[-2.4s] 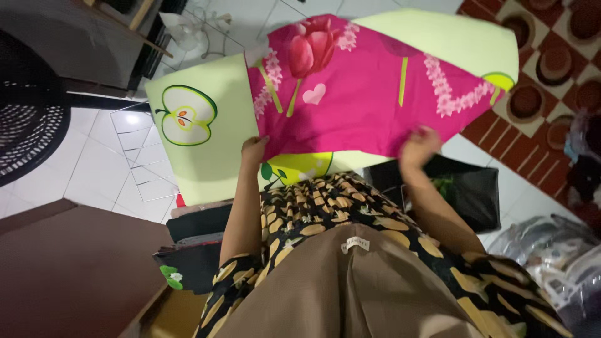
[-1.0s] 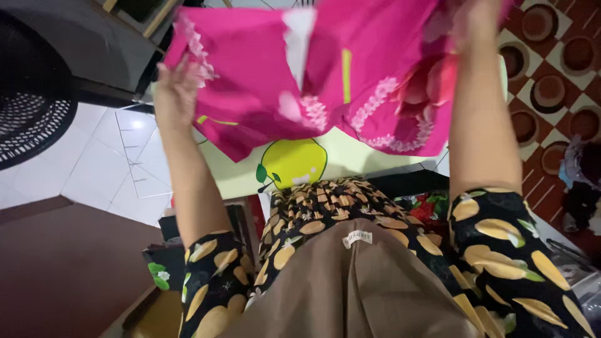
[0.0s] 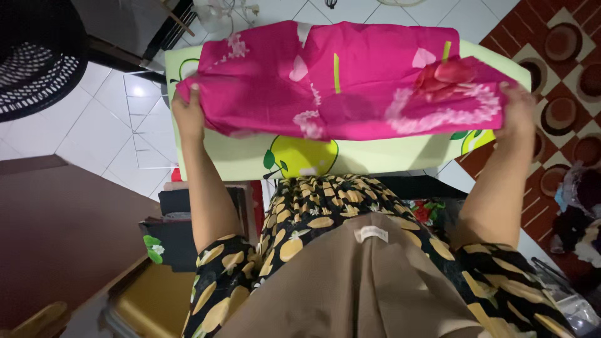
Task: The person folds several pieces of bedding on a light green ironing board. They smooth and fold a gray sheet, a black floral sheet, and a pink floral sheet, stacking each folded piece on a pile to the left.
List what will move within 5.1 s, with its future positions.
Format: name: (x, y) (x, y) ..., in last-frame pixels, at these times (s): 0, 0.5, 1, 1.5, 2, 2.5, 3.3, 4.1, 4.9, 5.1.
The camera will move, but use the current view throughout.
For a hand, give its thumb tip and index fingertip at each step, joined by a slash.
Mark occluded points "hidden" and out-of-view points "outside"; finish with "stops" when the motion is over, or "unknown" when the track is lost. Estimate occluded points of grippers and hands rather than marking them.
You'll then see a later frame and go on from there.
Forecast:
pink floral pillowcase: (343, 83) (355, 78) (350, 11) (333, 73) (328, 78) (335, 82) (330, 120) (331, 99) (322, 84) (325, 81)
left hand: (199, 88)/(199, 83) (257, 138)/(258, 134) (155, 23)/(160, 11) (214, 124)/(215, 126) (210, 145)/(207, 146) (303, 114)/(294, 96) (309, 105)/(301, 83) (284, 130)/(271, 112) (217, 145)/(211, 147) (202, 128)/(190, 120)
right hand: (503, 85)/(496, 82) (486, 114)/(473, 110) outside (455, 121)/(458, 122) (455, 124)/(459, 120) (347, 116)/(348, 92) (327, 106)/(333, 80) (360, 118)/(372, 98) (431, 123)/(454, 115) (461, 104)/(458, 101)

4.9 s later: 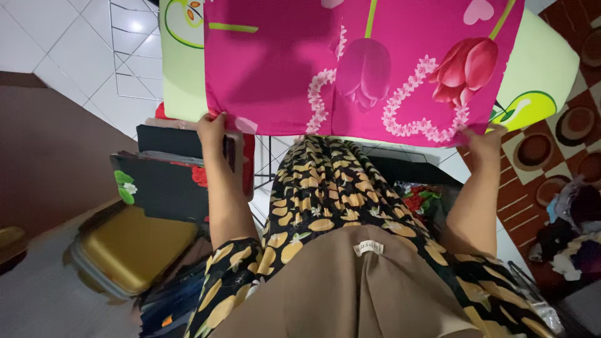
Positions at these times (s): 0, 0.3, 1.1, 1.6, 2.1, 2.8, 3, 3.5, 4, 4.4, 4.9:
pink floral pillowcase: (352, 61) (358, 59) (362, 62) (354, 67) (354, 65) (371, 70) (354, 79) (305, 88) (335, 79) (339, 85) (339, 86)
left hand: (223, 111)/(216, 112) (209, 92)/(197, 80) (336, 97)/(338, 80) (306, 103)/(303, 75) (300, 103)/(291, 80) (318, 99)/(311, 72) (367, 135)/(372, 101) (305, 147)/(320, 123) (236, 110)/(251, 87) (238, 119)/(252, 101) (229, 137)/(238, 132)
right hand: (463, 125)/(490, 121) (503, 111)/(500, 107) (388, 97)/(405, 76) (429, 90)/(446, 68) (314, 104)/(316, 75) (349, 102)/(359, 78) (389, 107)/(405, 84) (387, 145)/(388, 116) (423, 138)/(424, 117) (441, 141)/(433, 123) (465, 146)/(461, 137)

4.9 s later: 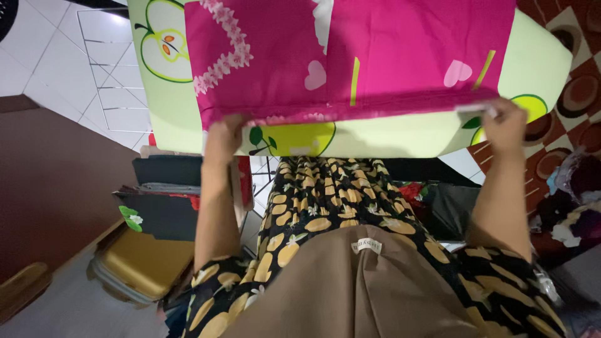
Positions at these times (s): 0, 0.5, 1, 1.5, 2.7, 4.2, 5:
pink floral pillowcase: (347, 61) (359, 44) (348, 50) (347, 50) (334, 61) (359, 78) (348, 76)
left hand: (240, 126)/(247, 120) (222, 71)/(215, 68) (346, 85)/(345, 55) (330, 89)/(322, 56) (224, 108)/(227, 89) (314, 92)/(302, 65) (323, 84)/(310, 56)
right hand: (489, 112)/(484, 102) (513, 52)/(515, 49) (351, 87)/(354, 60) (474, 55)/(496, 26) (413, 110)/(406, 82) (459, 72)/(478, 41) (385, 75)/(407, 49)

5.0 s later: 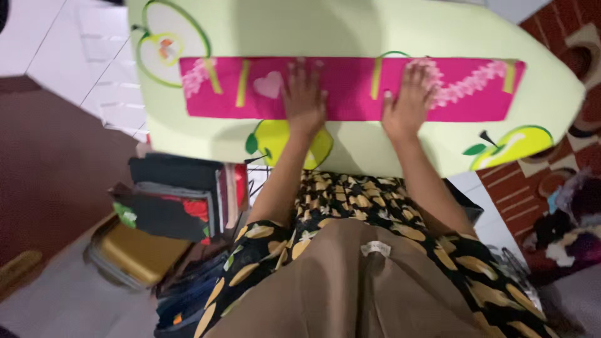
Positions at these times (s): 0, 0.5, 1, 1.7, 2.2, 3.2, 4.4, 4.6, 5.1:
pink floral pillowcase: (349, 89) (347, 101) (356, 127) (342, 97) (345, 100) (304, 100) (317, 88) (315, 89) (310, 89)
left hand: (324, 93)/(314, 64) (255, 125)/(237, 89) (213, 92)/(220, 86) (374, 115)/(382, 84) (402, 123)/(414, 97) (342, 101)/(334, 96) (342, 74)/(360, 84) (320, 82)/(319, 78) (344, 107)/(336, 79)
right hand: (386, 92)/(410, 69) (404, 136)/(410, 108) (499, 136)/(500, 128) (458, 97)/(482, 72) (473, 95)/(482, 83) (386, 101)/(396, 74) (367, 108)/(381, 77) (362, 103)/(371, 77) (344, 110)/(348, 83)

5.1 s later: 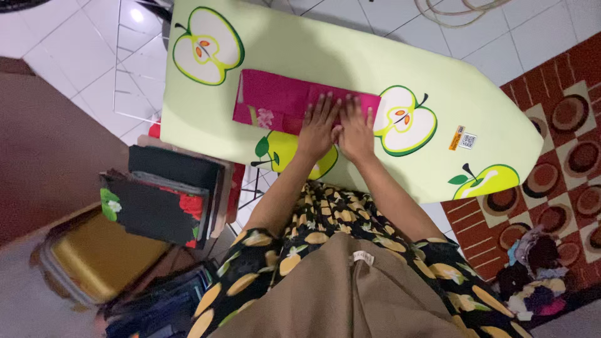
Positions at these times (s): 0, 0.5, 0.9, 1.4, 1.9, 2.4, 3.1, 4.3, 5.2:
pink floral pillowcase: (308, 103) (319, 115) (331, 125) (301, 128) (276, 146) outside outside (234, 218) (234, 218)
black pillowcase with red roses: (419, 228) (419, 228) (419, 228) (419, 228) (419, 228) (419, 228) (419, 228) (419, 228) (445, 169)
black fabric laundry basket: hidden hidden hidden hidden hidden hidden hidden (406, 185) (460, 176)
left hand: (338, 123)/(333, 97) (351, 126)/(341, 99) (302, 97)/(318, 98) (315, 121)/(306, 95) (291, 129)/(279, 104) (169, 195)/(171, 188) (147, 200)/(112, 204) (348, 166)/(354, 151) (400, 153)/(406, 137)
right hand: (337, 126)/(343, 102) (378, 127)/(404, 90) (345, 118)/(360, 88) (314, 123)/(314, 97) (331, 129)/(335, 118) (164, 170)/(156, 157) (154, 178)/(150, 166) (399, 214)/(406, 212) (386, 178)/(386, 175)

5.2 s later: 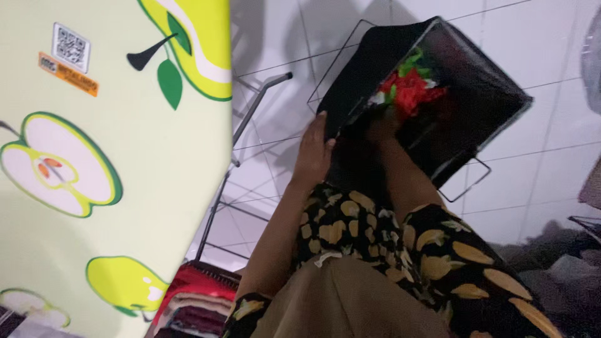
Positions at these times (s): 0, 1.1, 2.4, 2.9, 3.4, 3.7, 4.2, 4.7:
black pillowcase with red roses: (406, 92) (403, 259) (276, 84) (267, 122) (116, 194) (211, 174) (228, 128) (173, 246)
black fabric laundry basket: (423, 108) (384, 252) outside stops
left hand: (336, 135)/(326, 110) (327, 149)/(355, 136) (222, 191)/(218, 189) (156, 218)/(163, 211) outside (140, 265)/(133, 246) (203, 185)/(196, 186) (260, 259)/(160, 276)
right hand: (373, 114)/(372, 108) (540, 274)/(509, 215) (420, 44)/(419, 50) outside unknown

